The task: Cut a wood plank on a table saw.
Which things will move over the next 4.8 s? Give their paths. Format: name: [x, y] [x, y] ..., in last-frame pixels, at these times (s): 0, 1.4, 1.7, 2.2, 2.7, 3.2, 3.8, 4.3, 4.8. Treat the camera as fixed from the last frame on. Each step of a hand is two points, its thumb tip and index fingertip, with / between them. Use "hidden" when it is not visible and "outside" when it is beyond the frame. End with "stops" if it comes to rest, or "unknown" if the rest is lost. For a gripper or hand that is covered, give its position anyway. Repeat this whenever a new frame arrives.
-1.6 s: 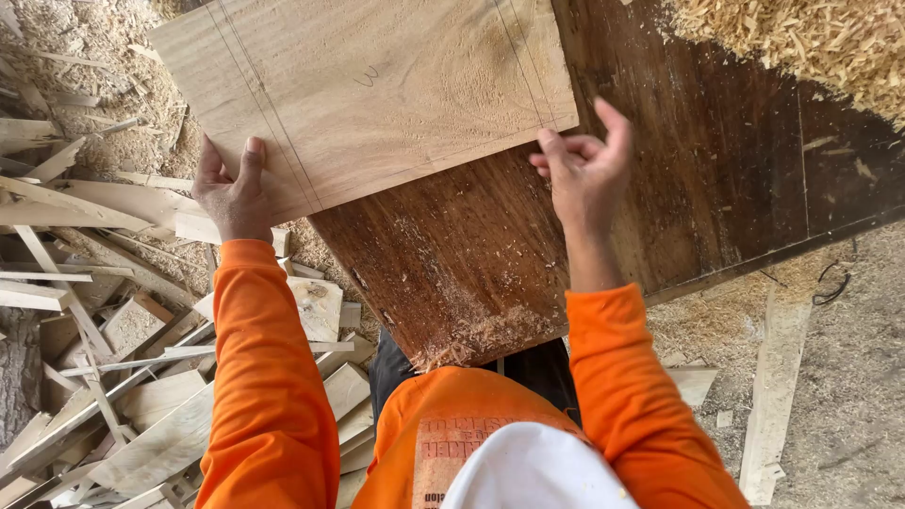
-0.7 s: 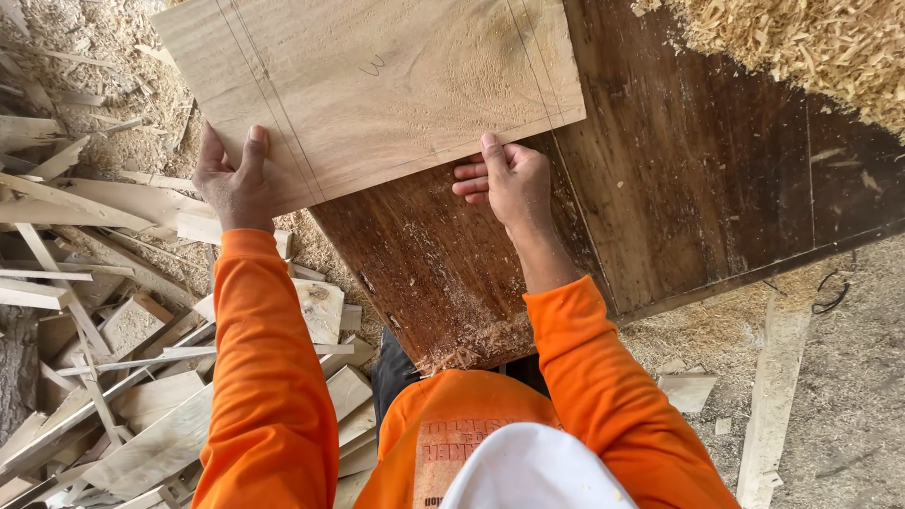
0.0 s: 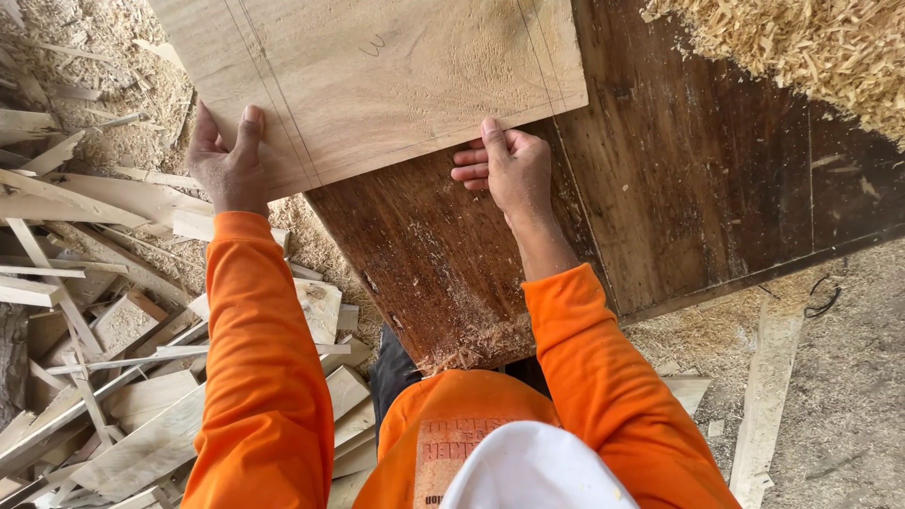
light wooden plank with pencil lines: [371, 59] [368, 49] [365, 43] [360, 31] [357, 20] [355, 11] outside outside [355, 172]
left hand: [252, 110]/[215, 81] [237, 70]/[203, 40] [230, 57]/[199, 27] [216, 34]/[184, 2] [208, 13]/outside outside outside outside [269, 232]/[240, 210]
right hand: [489, 118]/[472, 146] [481, 78]/[464, 105] [475, 66]/[459, 95] [470, 42]/[456, 75] [467, 23]/[452, 52] [460, 4]/[445, 35] outside/[445, 15] outside/[454, 2] [482, 236]/[478, 245]

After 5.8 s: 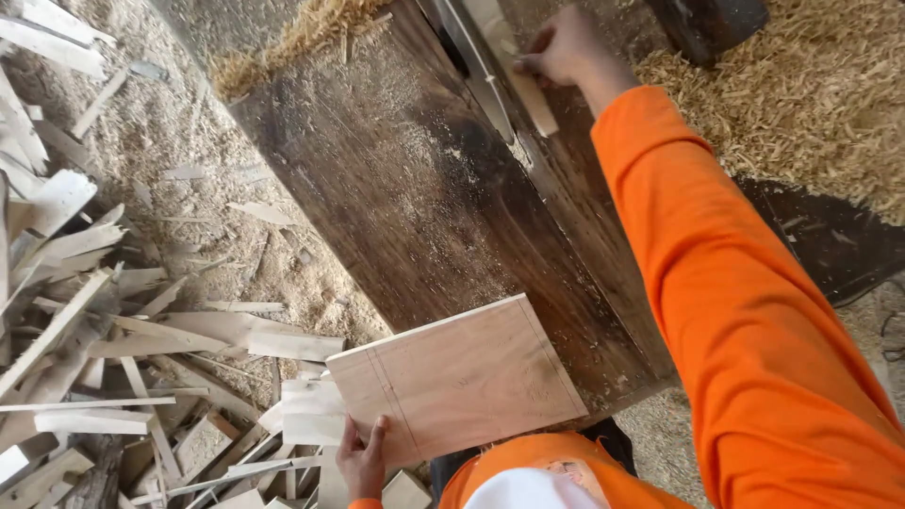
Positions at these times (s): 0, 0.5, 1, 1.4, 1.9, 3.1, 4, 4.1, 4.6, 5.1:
light wooden plank with pencil lines: [455, 379] [476, 381] [494, 419] [471, 387] [458, 409] [488, 331] [481, 315] stops
thin wooden offcut strip: [518, 68] [722, 290] hidden hidden hidden hidden hidden hidden hidden hidden
left hand: [381, 421]/[361, 409] [393, 382]/[359, 373] [468, 464]/[419, 454] [465, 454]/[415, 447] [378, 446]/[315, 459] [404, 367]/[344, 347] [390, 341]/[332, 323] stops
right hand: [521, 61]/[530, 58] [739, 350]/[761, 349] [600, 474]/[605, 439] [536, 423]/[574, 399] [532, 440]/[543, 443] [624, 348]/[638, 328] [614, 320]/[629, 302] [613, 320]/[629, 301] [613, 317]/[630, 297] [614, 313]/[629, 295]

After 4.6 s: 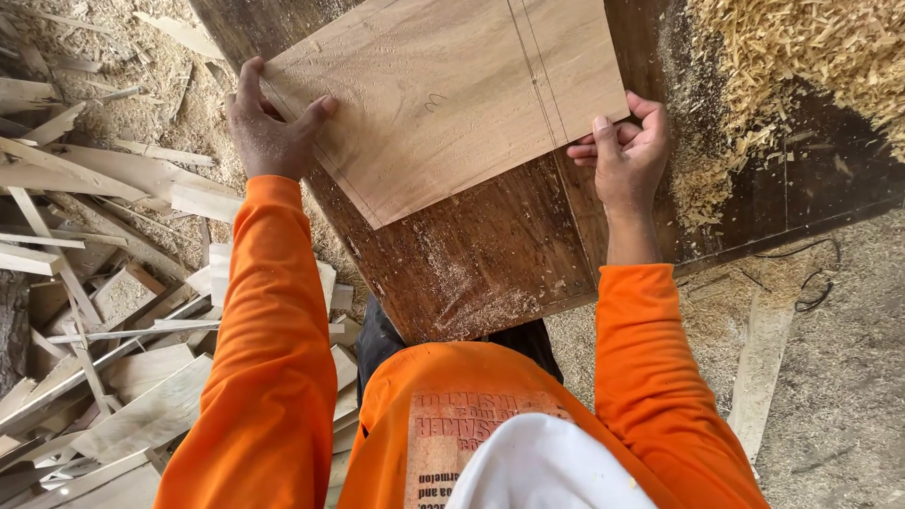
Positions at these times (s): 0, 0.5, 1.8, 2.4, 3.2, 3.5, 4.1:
light wooden plank with pencil lines: [447, 85] [446, 79] [440, 72] [438, 73] [433, 65] [432, 60] [424, 45]
left hand: [332, 105]/[261, 62] [330, 101]/[259, 57] [396, 115]/[309, 11] [395, 107]/[310, 3] [385, 88]/outside [380, 77]/outside [367, 54]/outside
right hand: [601, 115]/[624, 97] [603, 109]/[624, 93] [490, 151]/[476, 168] [498, 143]/[480, 174] [491, 127]/[474, 159] [490, 120]/[473, 152] [484, 100]/[467, 135]

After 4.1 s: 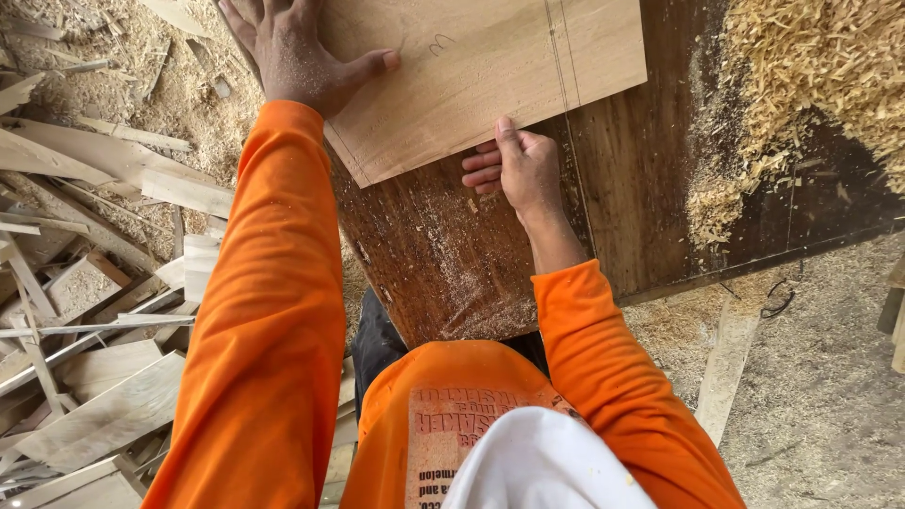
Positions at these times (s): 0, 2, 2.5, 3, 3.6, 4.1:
light wooden plank with pencil lines: [450, 57] [448, 32] [451, 20] [452, 7] outside outside
right hand: [505, 117]/[483, 149] [500, 78]/[475, 112] [502, 60]/[477, 96] [504, 50]/[479, 86] [503, 35]/[476, 73] [504, 29]/[478, 66]

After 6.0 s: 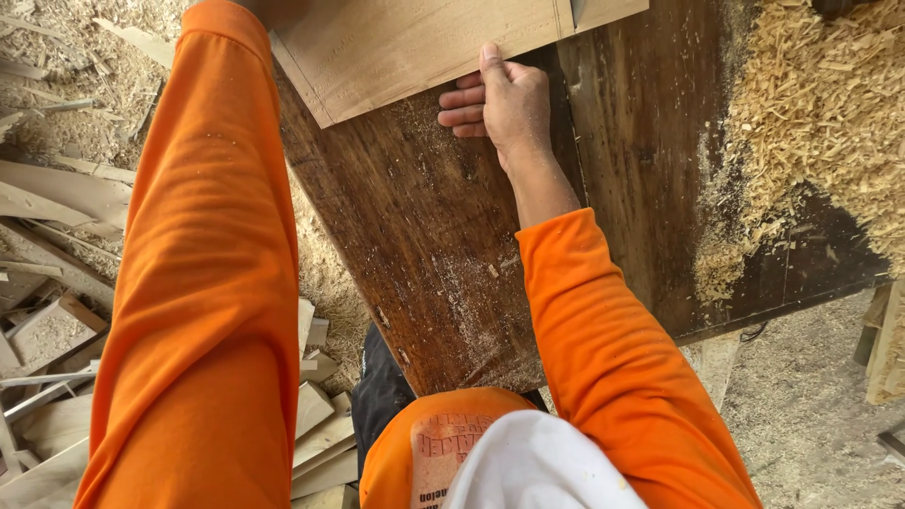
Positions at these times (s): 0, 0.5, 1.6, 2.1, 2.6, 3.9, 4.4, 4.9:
light wooden plank with pencil lines: [413, 31] [406, 28] [425, 320] [412, 328] [386, 328] [460, 372] [471, 378] [478, 390]
wide rectangular wooden offcut: [612, 13] [612, 13] [689, 308] [704, 474] outside hidden hidden hidden
right hand: [492, 42]/[464, 79] [494, 101]/[466, 130] [682, 378]/[705, 376] outside/[685, 504] outside [543, 490]/[561, 464] outside/[593, 479] outside

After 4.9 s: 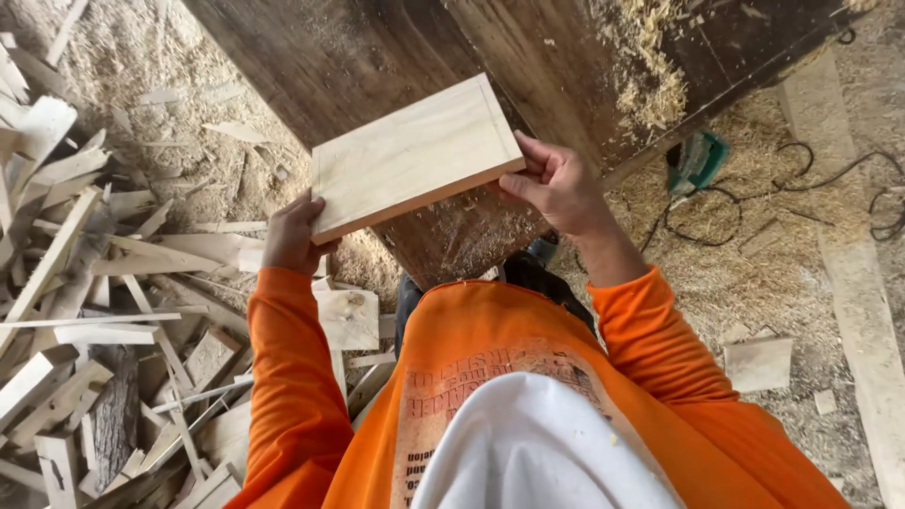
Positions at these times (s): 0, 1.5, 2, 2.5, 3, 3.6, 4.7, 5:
light wooden plank with pencil lines: [414, 156] [368, 105] [362, 82] [359, 79] [357, 76] [361, 83] [672, 321] [723, 393]
left hand: [316, 197]/[320, 186] [348, 162]/[295, 166] [336, 133]/[280, 136] [333, 127]/[277, 130] [331, 124]/[275, 126] [329, 125]/[272, 132] [666, 130]/[646, 73] [655, 152]/[657, 52]
right hand: [505, 178]/[514, 131] [451, 107]/[460, 85] [435, 68]/[442, 44] [433, 62]/[440, 39] [431, 59]/[437, 35] [431, 51]/[436, 30] [689, 359]/[679, 349] [749, 397]/[722, 379]

